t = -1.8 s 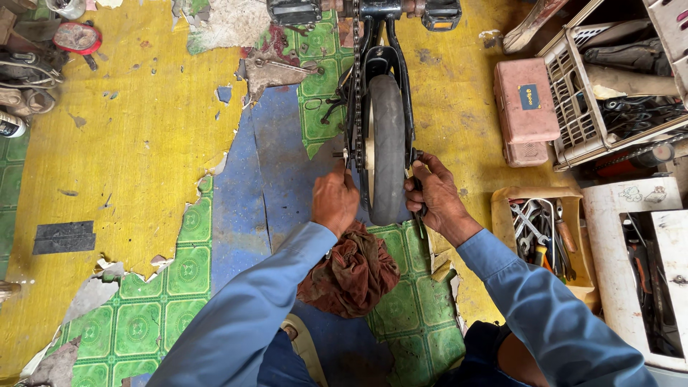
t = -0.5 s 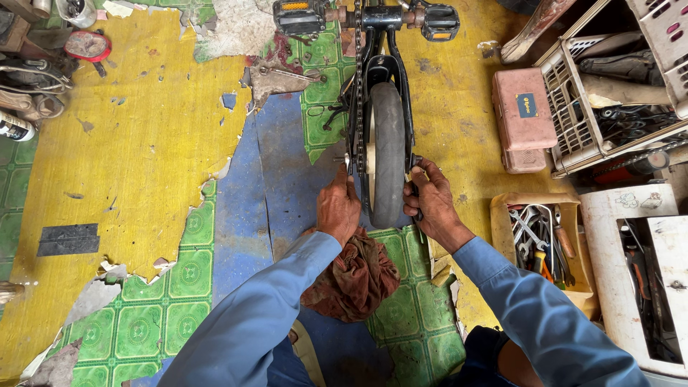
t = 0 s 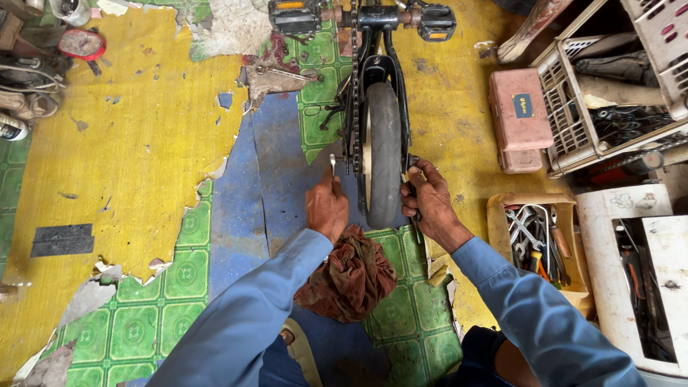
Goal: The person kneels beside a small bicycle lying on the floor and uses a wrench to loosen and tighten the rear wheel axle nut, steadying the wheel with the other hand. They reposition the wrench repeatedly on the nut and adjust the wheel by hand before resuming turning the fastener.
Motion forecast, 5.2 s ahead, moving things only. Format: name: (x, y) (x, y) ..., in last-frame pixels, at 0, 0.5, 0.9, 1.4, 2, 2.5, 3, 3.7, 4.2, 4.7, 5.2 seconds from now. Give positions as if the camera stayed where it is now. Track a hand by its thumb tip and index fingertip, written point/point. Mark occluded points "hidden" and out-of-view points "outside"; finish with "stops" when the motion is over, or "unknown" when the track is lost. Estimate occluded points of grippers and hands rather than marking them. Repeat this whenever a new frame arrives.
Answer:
silver open-ended wrench: (332, 171) (323, 207) (317, 199) (327, 207) (344, 166) (339, 167) (323, 204) (313, 192) (316, 193) (326, 208) (341, 177)
left hand: (336, 177)/(335, 163) (342, 174)/(343, 189) (341, 167)/(337, 182) (347, 174)/(348, 186) (345, 181)/(339, 160) (341, 181)/(339, 169) (344, 178)/(338, 190) (342, 164)/(337, 178) (342, 166)/(337, 179) (346, 174)/(346, 188) (343, 177)/(349, 177)

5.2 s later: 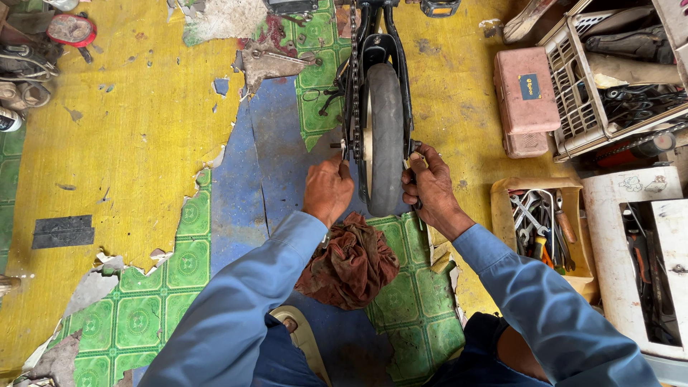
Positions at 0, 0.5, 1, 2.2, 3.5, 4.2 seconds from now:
silver open-ended wrench: (341, 163) (343, 152) (338, 157) (322, 180) (332, 192) (336, 188)
left hand: (343, 163)/(349, 163) (345, 168)/(337, 150) (338, 169)/(343, 169) (342, 152)/(338, 169) (349, 167)/(353, 165) (346, 174)/(346, 150)

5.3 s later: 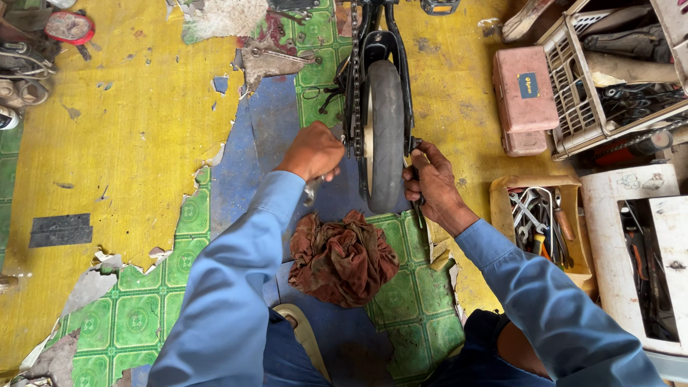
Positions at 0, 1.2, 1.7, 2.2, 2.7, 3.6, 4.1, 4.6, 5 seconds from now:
silver open-ended wrench: (318, 181) (334, 185) (343, 151) (337, 156) (317, 177) (345, 147) (345, 149) (341, 155) (324, 169)
left hand: (340, 152)/(334, 167) (345, 170)/(345, 170) (343, 166)/(338, 145) (337, 164)/(343, 166) (346, 149)/(336, 166) (346, 172)/(338, 147) (347, 169)/(337, 147) (344, 168)/(341, 165) (348, 153)/(340, 168)

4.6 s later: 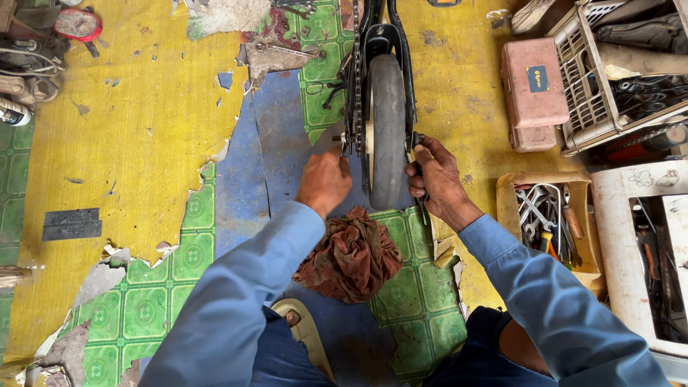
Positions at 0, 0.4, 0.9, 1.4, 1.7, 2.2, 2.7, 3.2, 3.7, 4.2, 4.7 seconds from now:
silver open-ended wrench: (342, 151) (325, 165) (317, 169) (330, 178) (345, 142) (346, 142) (341, 146) (320, 169) (321, 173) (333, 182) (335, 181)
left hand: (345, 164)/(343, 161) (349, 149)/(340, 164) (346, 146)/(339, 160) (349, 155)/(345, 154) (349, 165)/(340, 149) (347, 170)/(335, 147) (339, 170)/(336, 163) (349, 144)/(345, 158) (349, 141)/(348, 156) (352, 157)/(348, 162) (350, 158)/(353, 164)

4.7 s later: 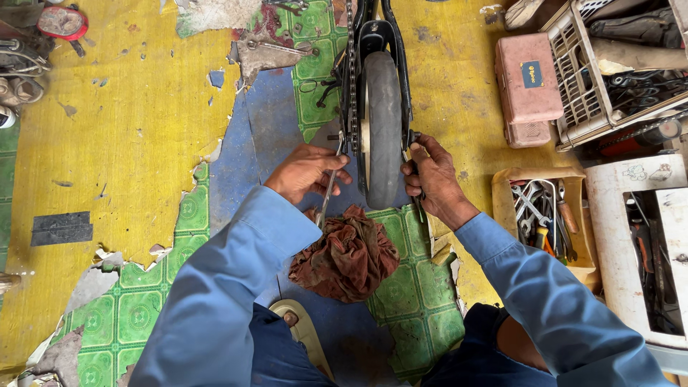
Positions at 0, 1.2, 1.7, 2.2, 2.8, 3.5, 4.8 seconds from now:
silver open-ended wrench: (331, 181) (328, 175) (324, 180) (314, 169) (323, 178) (335, 177) (337, 192)
left hand: (346, 158)/(349, 163) (346, 167)/(343, 157) (345, 143)/(347, 158) (347, 131)/(342, 154) (352, 138)/(343, 162) (344, 161)/(343, 171) (343, 133)/(346, 139)

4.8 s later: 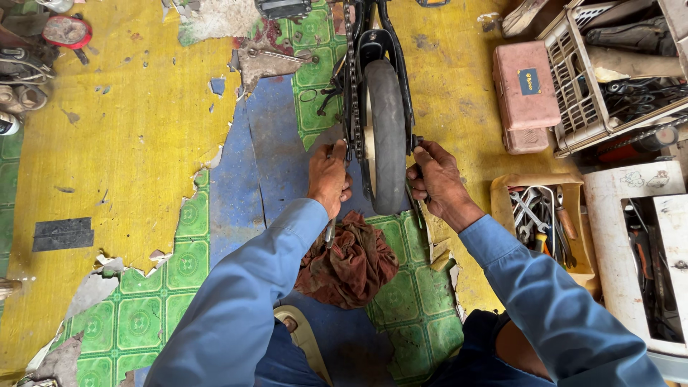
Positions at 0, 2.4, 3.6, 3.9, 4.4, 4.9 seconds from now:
silver open-ended wrench: (334, 200) hidden (332, 218) (343, 215) stops
black wrench: (418, 181) (436, 191) (443, 146) (446, 135) (440, 131) (438, 130)
right hand: (414, 145)/(409, 141) (415, 203)/(413, 192) (429, 142)/(426, 157) (430, 134)/(426, 142) (423, 131)/(421, 139) (422, 131)/(420, 139)

